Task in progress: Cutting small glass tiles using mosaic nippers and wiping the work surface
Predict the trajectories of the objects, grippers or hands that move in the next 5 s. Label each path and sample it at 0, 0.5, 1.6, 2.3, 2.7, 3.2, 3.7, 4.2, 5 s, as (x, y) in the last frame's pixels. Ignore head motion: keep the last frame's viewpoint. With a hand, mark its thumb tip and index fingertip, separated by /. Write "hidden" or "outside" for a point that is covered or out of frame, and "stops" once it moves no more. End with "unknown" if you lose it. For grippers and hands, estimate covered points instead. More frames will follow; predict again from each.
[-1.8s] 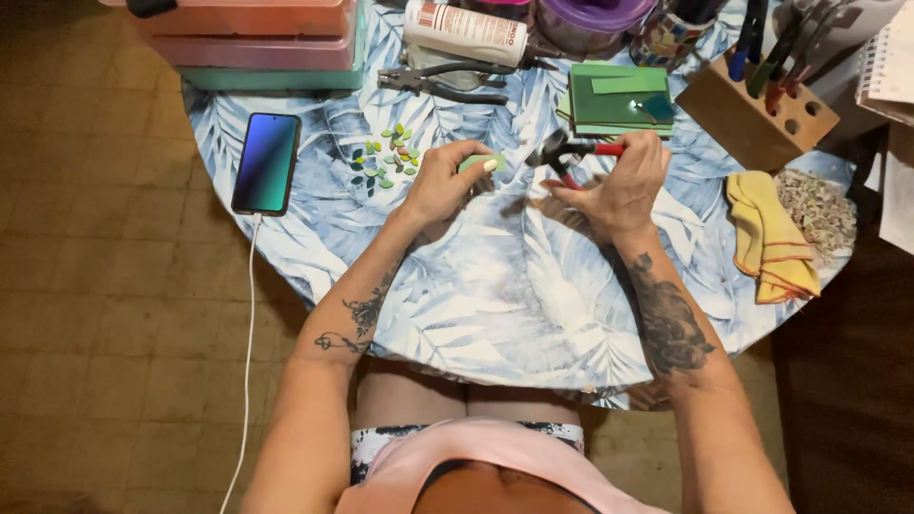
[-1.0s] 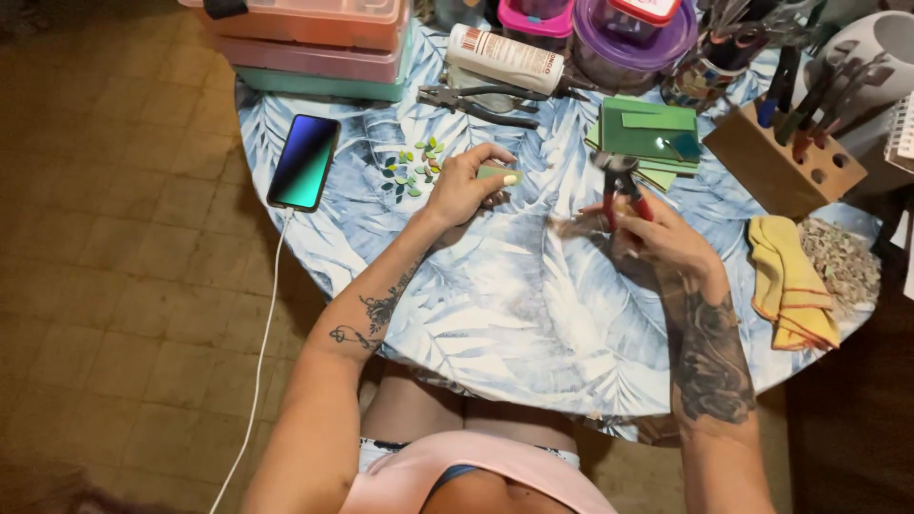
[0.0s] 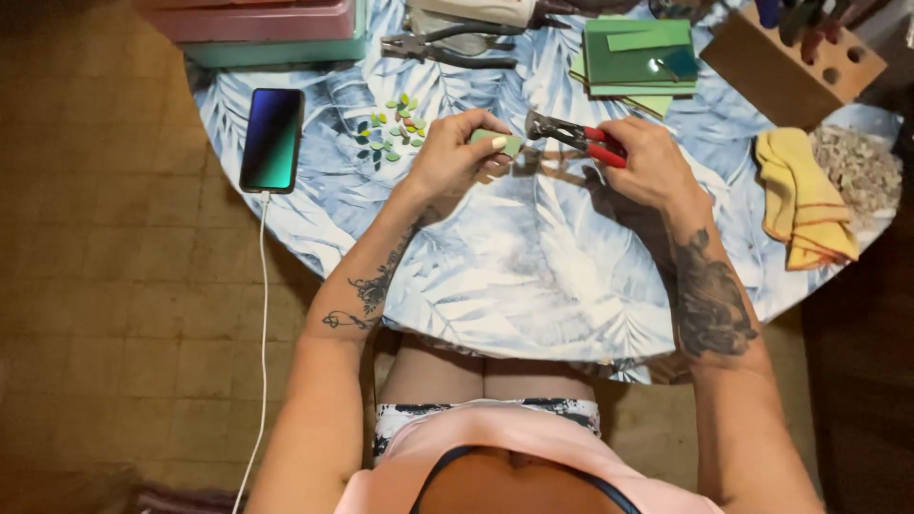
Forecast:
red-handled mosaic nippers: (571, 136) (561, 145) (564, 148) (596, 119) (608, 105) (583, 123) (599, 107) (580, 122) (590, 114)
light green glass strip: (497, 143) (503, 149) (500, 149) (471, 141) (456, 137) stops
small light green glass piece: hidden hidden hidden (527, 191) (534, 191) (517, 129) (511, 116) (504, 109) (541, 78)
left hand: (502, 143)/(510, 133) (509, 148)/(503, 146) (510, 151)/(505, 150) (490, 149)/(498, 132) (538, 192)/(540, 180) (510, 136)/(516, 118) (507, 140)/(506, 106) (498, 119)/(501, 95) (537, 87)/(540, 63)
right hand: (600, 167)/(597, 134) (599, 163)/(592, 143) (598, 166)/(596, 143) (623, 149)/(624, 120) (629, 139)/(629, 108) (603, 140)/(602, 125) (616, 125)/(623, 103) (601, 155)/(602, 127) (610, 149)/(613, 115)

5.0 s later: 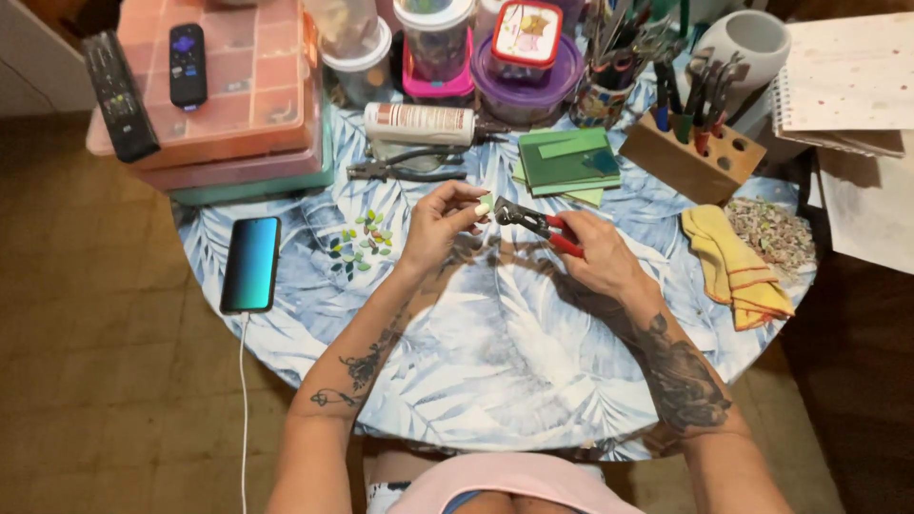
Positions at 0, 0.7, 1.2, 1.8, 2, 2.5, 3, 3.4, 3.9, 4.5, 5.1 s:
red-handled mosaic nippers: (534, 223) (531, 232) (529, 238) stops
small light green glass piece: (486, 201) (487, 217) (484, 225) (486, 227) (482, 226) (485, 230) stops
left hand: (483, 209)/(483, 190) (484, 216)/(483, 202) (481, 221)/(480, 223) (481, 221)/(483, 233) (476, 218)/(476, 236) (482, 222)/(481, 237) (481, 222)/(482, 235) (485, 223)/(484, 237) (478, 221)/(479, 238) (479, 223)/(482, 233) (485, 227)/(489, 230)
right hand: (557, 250)/(554, 221) (553, 261)/(542, 225) (553, 268)/(543, 240) (558, 262)/(554, 244) (547, 264)/(539, 235) (551, 272)/(541, 238) (553, 267)/(544, 239) (555, 262)/(550, 247) (547, 268)/(537, 235) (547, 271)/(536, 235) (552, 268)/(544, 238)

